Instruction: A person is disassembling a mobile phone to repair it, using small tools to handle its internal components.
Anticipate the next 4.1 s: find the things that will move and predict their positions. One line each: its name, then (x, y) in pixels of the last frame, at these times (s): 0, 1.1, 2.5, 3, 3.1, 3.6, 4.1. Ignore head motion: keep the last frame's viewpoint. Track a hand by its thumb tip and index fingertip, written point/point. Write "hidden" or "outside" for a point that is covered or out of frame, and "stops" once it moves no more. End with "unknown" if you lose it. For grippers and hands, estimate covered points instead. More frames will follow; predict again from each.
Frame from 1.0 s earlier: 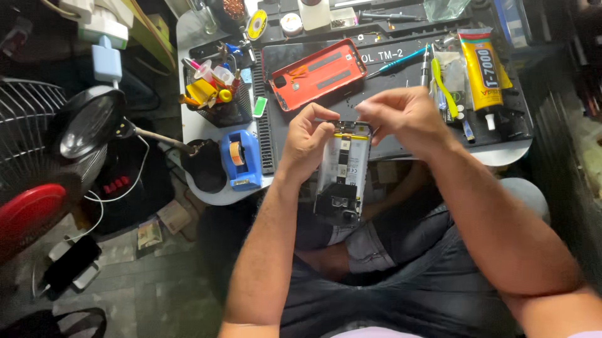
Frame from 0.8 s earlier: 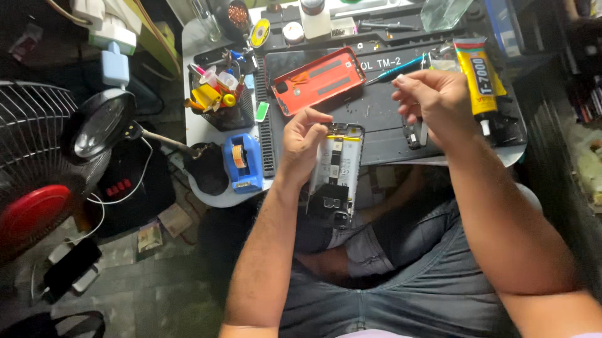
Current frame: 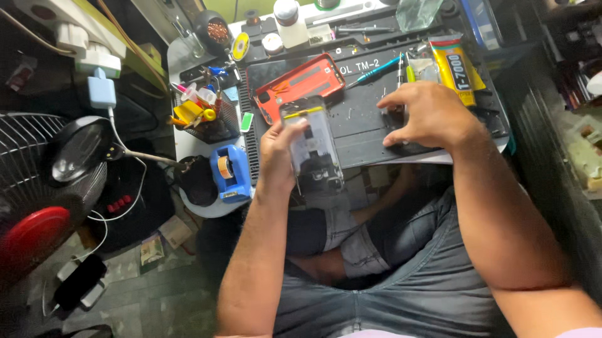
opened smartphone with exposed battery: (313, 147) (326, 158) (326, 164) (325, 163) (325, 162) (328, 166) (332, 166)
small black phone speaker cover: (393, 119) (356, 117) (333, 124) (327, 121) (327, 121) (327, 125) (333, 128)
left hand: (306, 122)/(301, 112) (323, 147)/(337, 105) (319, 121)/(338, 110) (320, 124)/(337, 110) (321, 121)/(336, 107) (318, 120)/(331, 114) (323, 128)/(329, 132)
right hand: (383, 141)/(383, 107) (342, 120)/(342, 106) (338, 131)/(339, 110) (344, 131)/(341, 119) (344, 130)/(341, 120) (339, 132)/(335, 128) (340, 126)/(336, 132)

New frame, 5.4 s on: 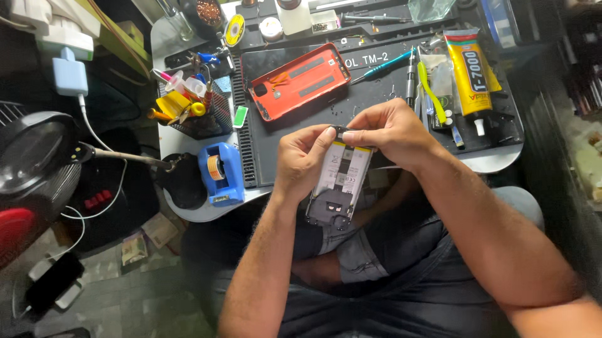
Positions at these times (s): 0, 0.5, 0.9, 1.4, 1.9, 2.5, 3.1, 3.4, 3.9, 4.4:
opened smartphone with exposed battery: (341, 177) (339, 169) (340, 176) (338, 177) (339, 178) (337, 179) (337, 181) (338, 177) (338, 176) (305, 177)
small black phone speaker cover: (347, 135) (350, 124) (355, 131) (351, 132) (353, 133) (350, 136) (346, 134) (345, 133) (341, 131) (302, 129)
left hand: (332, 129)/(341, 126) (342, 143)/(341, 114) (346, 149)/(343, 118) (343, 149)/(339, 120) (345, 151)/(342, 120) (343, 150)/(339, 119) (341, 148)/(338, 121) (330, 133)/(331, 117) (328, 129)/(331, 123) (297, 127)/(301, 131)
right hand: (341, 139)/(339, 136) (349, 133)/(351, 115) (361, 140)/(352, 117) (361, 137)/(349, 121) (351, 137)/(343, 125) (346, 141)/(336, 129) (352, 151)/(334, 132) (355, 146)/(335, 113) (352, 132)/(348, 133) (374, 99)/(373, 93)

